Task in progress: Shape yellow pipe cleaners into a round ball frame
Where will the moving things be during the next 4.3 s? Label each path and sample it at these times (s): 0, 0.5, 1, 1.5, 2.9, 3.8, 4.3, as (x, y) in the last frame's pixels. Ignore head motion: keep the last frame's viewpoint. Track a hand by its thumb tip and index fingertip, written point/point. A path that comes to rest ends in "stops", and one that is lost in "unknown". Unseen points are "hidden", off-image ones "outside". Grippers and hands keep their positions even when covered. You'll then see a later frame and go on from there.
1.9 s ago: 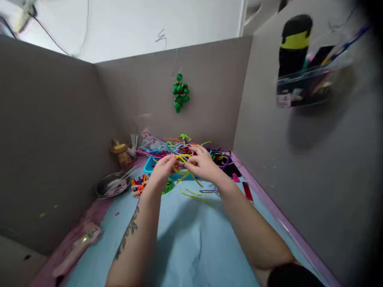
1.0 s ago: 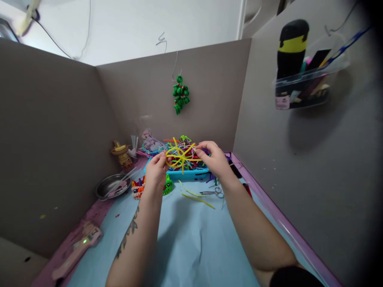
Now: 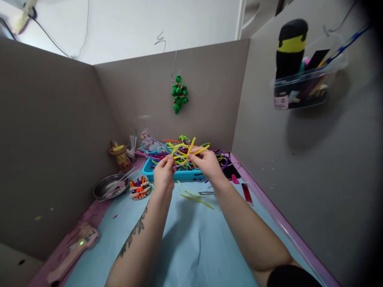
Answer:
yellow pipe cleaner frame: (184, 155) (186, 154) (187, 155) (188, 156) (190, 155) (185, 168) (183, 173)
left hand: (174, 156)/(172, 156) (178, 157)/(175, 158) (180, 158)/(177, 158) (182, 160)/(179, 159) (180, 161)/(176, 159) (180, 165)/(179, 156) (181, 164)/(174, 158)
right hand: (188, 155)/(188, 155) (191, 153)/(192, 155) (189, 155)/(186, 154) (189, 153)/(188, 157) (192, 153)/(193, 153) (186, 164)/(180, 163) (185, 163)/(181, 165)

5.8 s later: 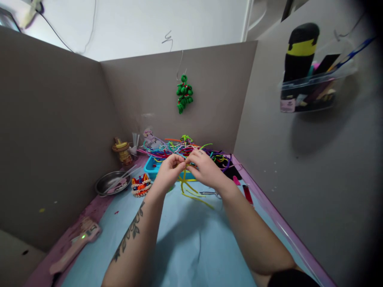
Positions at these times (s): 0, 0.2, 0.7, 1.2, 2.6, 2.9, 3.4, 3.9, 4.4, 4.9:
yellow pipe cleaner frame: (185, 176) (184, 176) (184, 176) (183, 179) (188, 175) (188, 174) (188, 171) (186, 164) (186, 163) (186, 168)
left hand: (188, 163)/(184, 163) (186, 164)/(184, 163) (186, 162)/(182, 160) (188, 164)/(182, 162) (187, 162)/(185, 161) (185, 165)/(185, 163) (188, 166)/(189, 167) (177, 155)/(175, 151) (177, 155)/(175, 153) (181, 157)/(178, 154)
right hand: (188, 165)/(186, 167) (187, 164)/(186, 167) (190, 164)/(186, 166) (188, 167)/(187, 169) (191, 160)/(191, 166) (188, 161)/(190, 166) (189, 162)/(193, 168) (202, 148)/(194, 144) (197, 151)/(193, 152) (194, 154)/(192, 158)

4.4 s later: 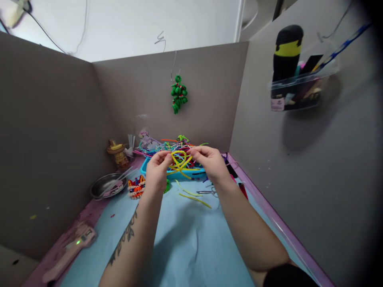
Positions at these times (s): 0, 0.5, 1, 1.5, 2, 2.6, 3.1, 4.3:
yellow pipe cleaner frame: (181, 163) (181, 168) (184, 179) stops
left hand: (172, 156)/(170, 153) (176, 158)/(172, 155) (186, 167)/(185, 168) (185, 165)/(184, 169) (183, 162)/(183, 168) (185, 164)/(178, 161) (184, 165)/(180, 161) (186, 168)/(184, 166)
right hand: (191, 151)/(188, 152) (189, 154)/(187, 158) (188, 165)/(190, 168) (185, 163)/(185, 162) (184, 164)/(181, 166) (184, 165)/(183, 168) (187, 165)/(187, 169) (190, 167)/(187, 170)

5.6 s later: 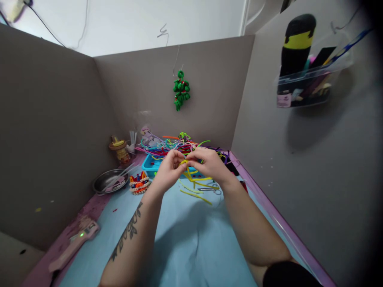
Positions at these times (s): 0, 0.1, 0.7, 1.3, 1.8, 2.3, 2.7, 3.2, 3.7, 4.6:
yellow pipe cleaner frame: (190, 175) (190, 175) (188, 166) (184, 155) (192, 157) (188, 163) (186, 161) (183, 156) (182, 157) (185, 162)
left hand: (190, 165)/(183, 159) (189, 165)/(184, 159) (188, 164)/(186, 159) (173, 153)/(169, 153) (171, 153)/(168, 151) (175, 154)/(177, 157) (177, 156)/(177, 162) (176, 154)/(173, 153) (174, 152)/(173, 151) (176, 158)/(177, 155)
right hand: (188, 162)/(187, 162) (189, 162)/(188, 163) (191, 159)/(190, 162) (201, 141)/(195, 144) (195, 150)/(194, 153) (189, 157)/(190, 161) (195, 148)/(190, 150) (187, 157)/(190, 161) (186, 158)/(187, 160) (200, 146)/(195, 145)

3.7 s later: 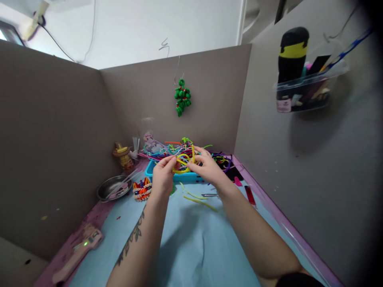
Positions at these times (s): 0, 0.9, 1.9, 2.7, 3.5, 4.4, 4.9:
yellow pipe cleaner frame: (184, 163) (188, 168) (183, 163) (184, 169) (187, 170) (189, 167) (191, 178)
left hand: (177, 158)/(176, 157) (179, 165)/(180, 161) (174, 162)/(172, 158) (180, 163)/(179, 160) (181, 163)/(181, 162) (181, 165)/(178, 163) (185, 170)/(186, 162)
right hand: (189, 163)/(190, 165) (202, 152)/(198, 151) (201, 151)/(198, 147) (191, 161)/(194, 162) (192, 160)/(194, 161) (195, 157)/(197, 157) (192, 168)/(190, 164)

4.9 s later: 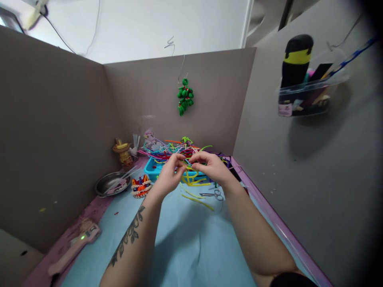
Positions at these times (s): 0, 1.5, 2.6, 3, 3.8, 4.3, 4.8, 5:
yellow pipe cleaner frame: (191, 176) (190, 177) (189, 173) (188, 175) (187, 177) (187, 174) (187, 168) (187, 167)
left hand: (185, 169)/(186, 161) (186, 165)/(184, 171) (187, 166)/(183, 167) (184, 164)/(181, 167) (183, 167)/(174, 166) (182, 164)/(174, 164) (184, 167)/(184, 166) (180, 165)/(181, 164)
right hand: (192, 166)/(191, 163) (187, 168)/(182, 167) (186, 166)/(183, 167) (185, 166)/(182, 165) (182, 169)/(181, 168) (187, 166)/(185, 167) (189, 161)/(192, 163) (190, 160)/(192, 163)

